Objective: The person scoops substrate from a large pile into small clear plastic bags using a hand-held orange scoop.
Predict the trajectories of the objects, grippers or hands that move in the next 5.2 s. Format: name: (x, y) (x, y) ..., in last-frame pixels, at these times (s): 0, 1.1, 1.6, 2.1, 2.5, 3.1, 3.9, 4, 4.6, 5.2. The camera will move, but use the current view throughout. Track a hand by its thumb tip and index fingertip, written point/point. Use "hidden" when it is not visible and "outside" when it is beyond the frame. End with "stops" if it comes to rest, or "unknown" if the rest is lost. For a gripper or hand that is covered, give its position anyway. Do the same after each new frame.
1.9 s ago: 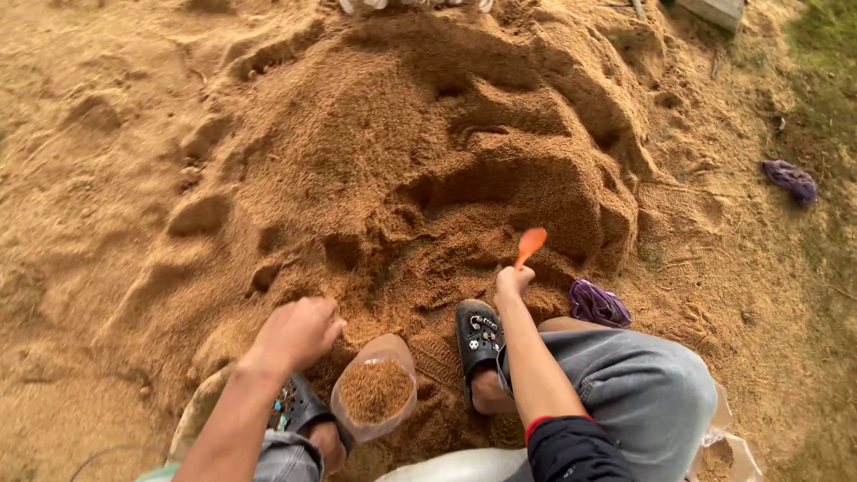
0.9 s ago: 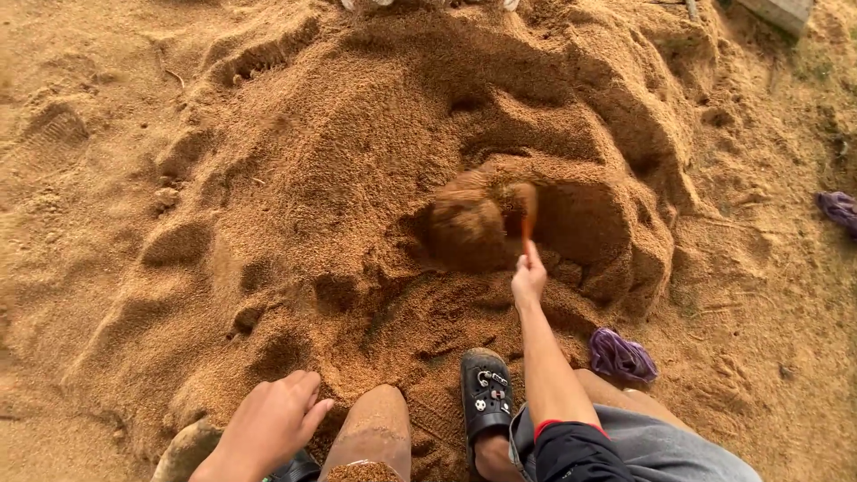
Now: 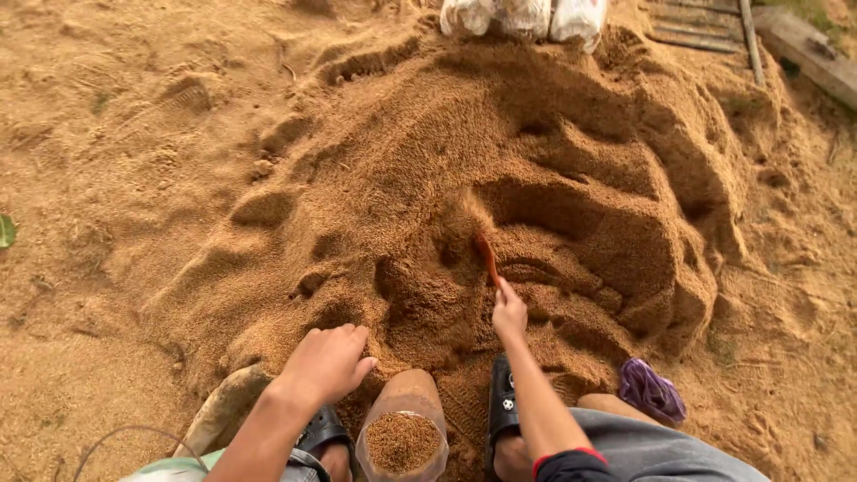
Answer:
orange plastic scoop: (489, 260) (460, 347) (440, 428) (482, 336) (449, 357) (424, 399) (438, 373) (442, 369) (462, 418) (487, 351)
left hand: (375, 363)/(359, 348) (357, 370)/(338, 380) (359, 380)/(340, 387) (365, 383)/(345, 373) (348, 383)/(328, 384) (339, 380)/(319, 389) (336, 384)/(318, 377) (337, 380)/(316, 381) (373, 394)/(350, 404) (371, 417)/(350, 402)
right hand: (497, 293)/(499, 278) (475, 360)/(482, 356) (466, 437)/(463, 425) (491, 376)/(492, 363) (460, 373)/(460, 375) (461, 401)/(461, 397) (453, 387)/(451, 389) (457, 380)/(456, 393) (486, 427)/(488, 439) (482, 399)/(484, 387)

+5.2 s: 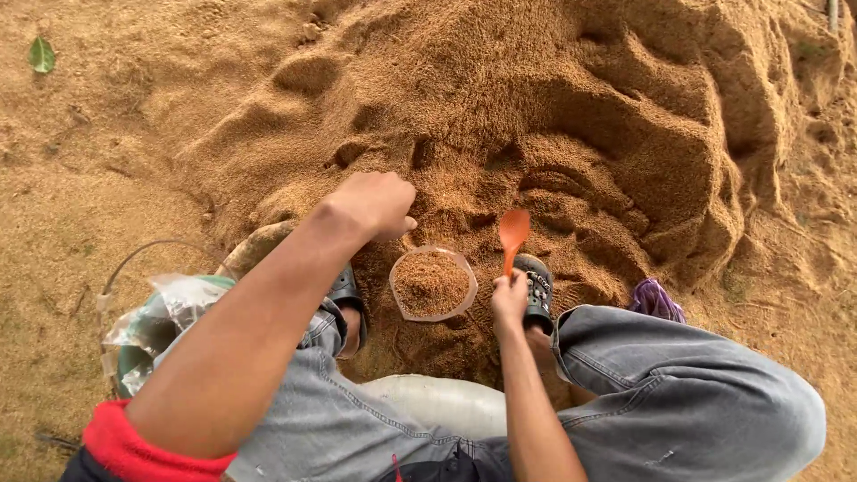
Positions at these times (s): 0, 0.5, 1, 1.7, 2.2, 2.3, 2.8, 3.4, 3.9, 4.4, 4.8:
orange plastic scoop: (513, 237) (462, 248) (494, 225) (464, 240) (459, 245) (469, 239) (467, 229) (447, 240) (482, 224) (511, 186) (462, 228)
left hand: (415, 231)/(393, 220) (410, 224)/(389, 220) (399, 222)/(381, 221) (401, 228)/(380, 216) (398, 221)/(379, 213) (397, 221)/(376, 214) (397, 221)/(378, 215) stops
right hand: (500, 281)/(503, 272) (470, 280)/(466, 275) (523, 239)/(521, 255) (472, 274)/(473, 262) (476, 260)/(473, 266) (489, 252)/(486, 262) (499, 243)/(497, 238) (467, 274)/(460, 271) (504, 236)/(497, 246) (536, 230)/(529, 224) (471, 259)/(470, 257)

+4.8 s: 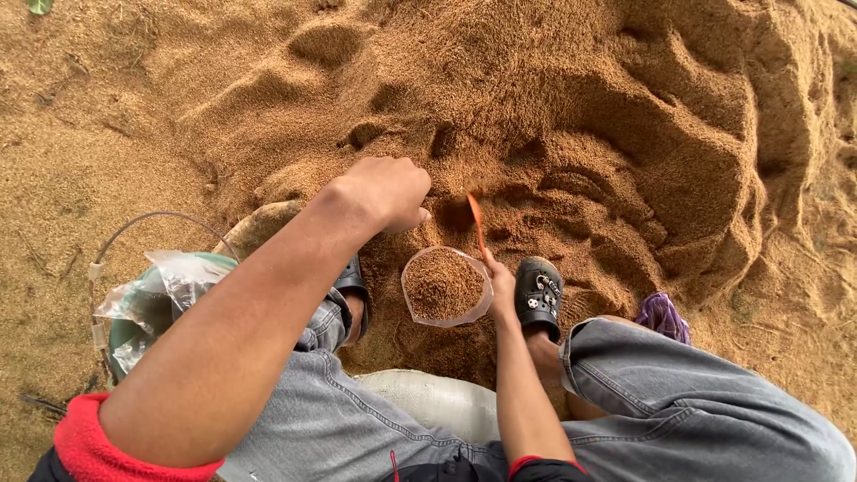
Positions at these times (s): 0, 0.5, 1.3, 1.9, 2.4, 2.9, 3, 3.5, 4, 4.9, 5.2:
orange plastic scoop: (478, 224) (466, 240) (499, 214) (457, 232) (480, 226) (507, 187) (503, 209) (463, 228) (485, 229) (455, 234) (475, 221)
right hand: (485, 257)/(484, 254) (481, 268)/(475, 265) (531, 246)/(528, 234) (473, 275)/(469, 266) (508, 240)/(502, 255) (529, 236)/(522, 221) (515, 251)/(511, 238) (482, 253)/(476, 253) (523, 250)/(513, 245) (472, 258)/(466, 249) (502, 236)/(495, 240)

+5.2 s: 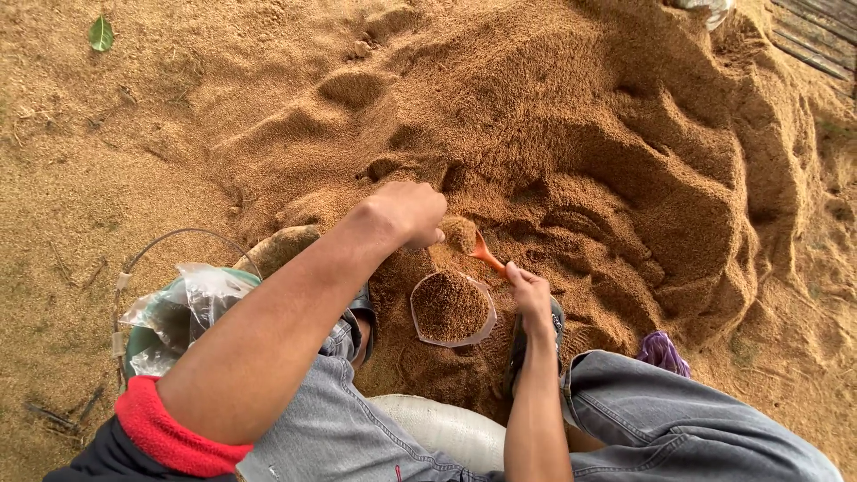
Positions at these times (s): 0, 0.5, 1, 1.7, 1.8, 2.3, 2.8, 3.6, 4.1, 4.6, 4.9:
orange plastic scoop: (483, 253) (488, 275) (518, 243) (488, 249) (498, 246) (502, 234) (485, 248) (505, 256) (484, 277) (593, 193) (557, 256)
left hand: (436, 244)/(421, 236) (440, 242)/(420, 237) (438, 246)/(419, 240) (435, 245)/(421, 235) (435, 243)/(420, 235) (439, 245)/(421, 236) (439, 245)/(424, 235) (439, 243)/(423, 232) (435, 236)/(417, 235) (434, 264)/(420, 255) (428, 313)/(411, 291)
right hand: (509, 268)/(502, 272) (525, 291)/(525, 280) (504, 282)/(505, 271) (516, 258)/(512, 261) (533, 257)/(526, 265) (549, 261)/(542, 255) (487, 288)/(488, 280) (540, 261)/(531, 272) (536, 284)/(532, 277) (606, 260)/(585, 254) (542, 313)/(544, 308)

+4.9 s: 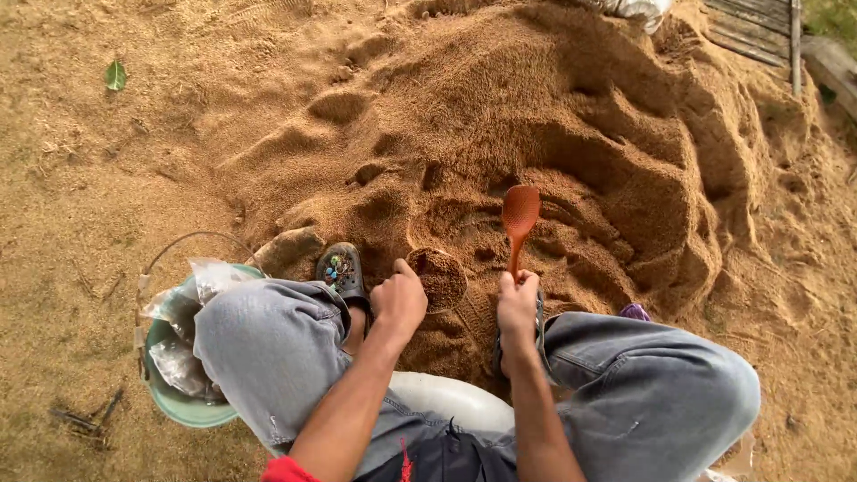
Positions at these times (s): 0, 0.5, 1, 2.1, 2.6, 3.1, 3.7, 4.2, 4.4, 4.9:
orange plastic scoop: (518, 225) (477, 246) (472, 233) (507, 218) (509, 217) (506, 224) (495, 268) (483, 267) (485, 266) (492, 268)
clear plastic bag of substrate: (435, 280) (453, 284) (454, 291) (476, 286) (476, 272) (475, 274) (472, 282) (466, 274) (468, 273) (474, 273)
left hand: (413, 285)/(397, 269) (423, 275)/(417, 280) (423, 279)/(423, 290) (444, 262)/(439, 287) (441, 256)/(438, 281) (436, 249)/(435, 254) (440, 273)/(438, 281) (439, 272)/(441, 280) (439, 273)/(442, 279) (449, 269)/(451, 282)
right hand: (510, 275)/(512, 272) (485, 277)/(481, 286) (476, 270)/(480, 276) (511, 261)/(508, 274) (512, 259)/(511, 273) (510, 262)/(503, 274) (519, 285)/(515, 292) (501, 275)/(505, 299) (501, 276)/(506, 300) (512, 268)/(518, 284)

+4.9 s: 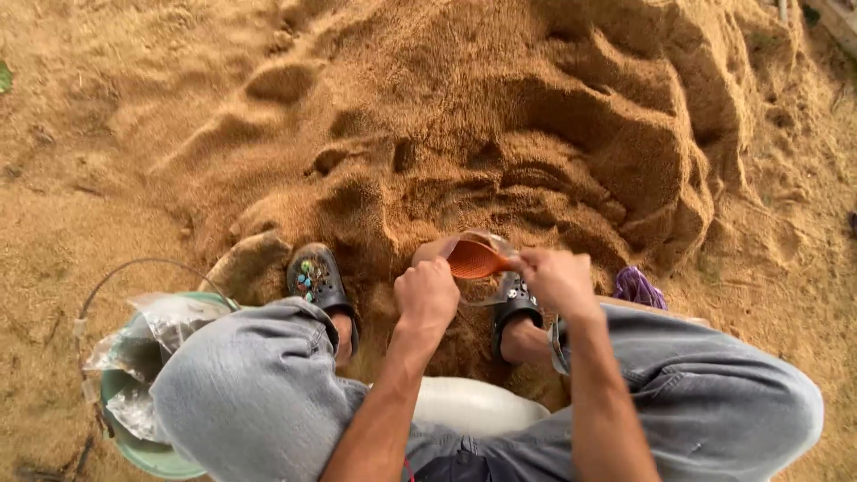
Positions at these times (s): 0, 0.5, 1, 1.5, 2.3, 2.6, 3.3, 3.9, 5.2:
orange plastic scoop: (485, 261) (476, 265) (489, 266) (487, 251) (487, 260) (475, 283) (496, 245) (480, 241) (726, 341)
clear plastic bag of substrate: (466, 272) (458, 267) (469, 265) (471, 261) (473, 266) (471, 263) (480, 270) (471, 265) (657, 359)
left hand: (438, 270)/(442, 284) (437, 270)/(439, 280) (438, 272)/(441, 286) (436, 270)/(439, 283) (435, 260)/(435, 280) (442, 264)/(438, 282) (463, 242)/(429, 250) (438, 258)/(420, 278) (604, 336)/(582, 345)
right hand: (508, 260)/(516, 275) (502, 248)/(508, 247) (499, 242)/(511, 233) (513, 240)/(523, 243) (508, 270)/(509, 287) (497, 286)/(500, 301) (504, 273)/(510, 269) (517, 274)/(506, 277) (719, 389)/(699, 398)

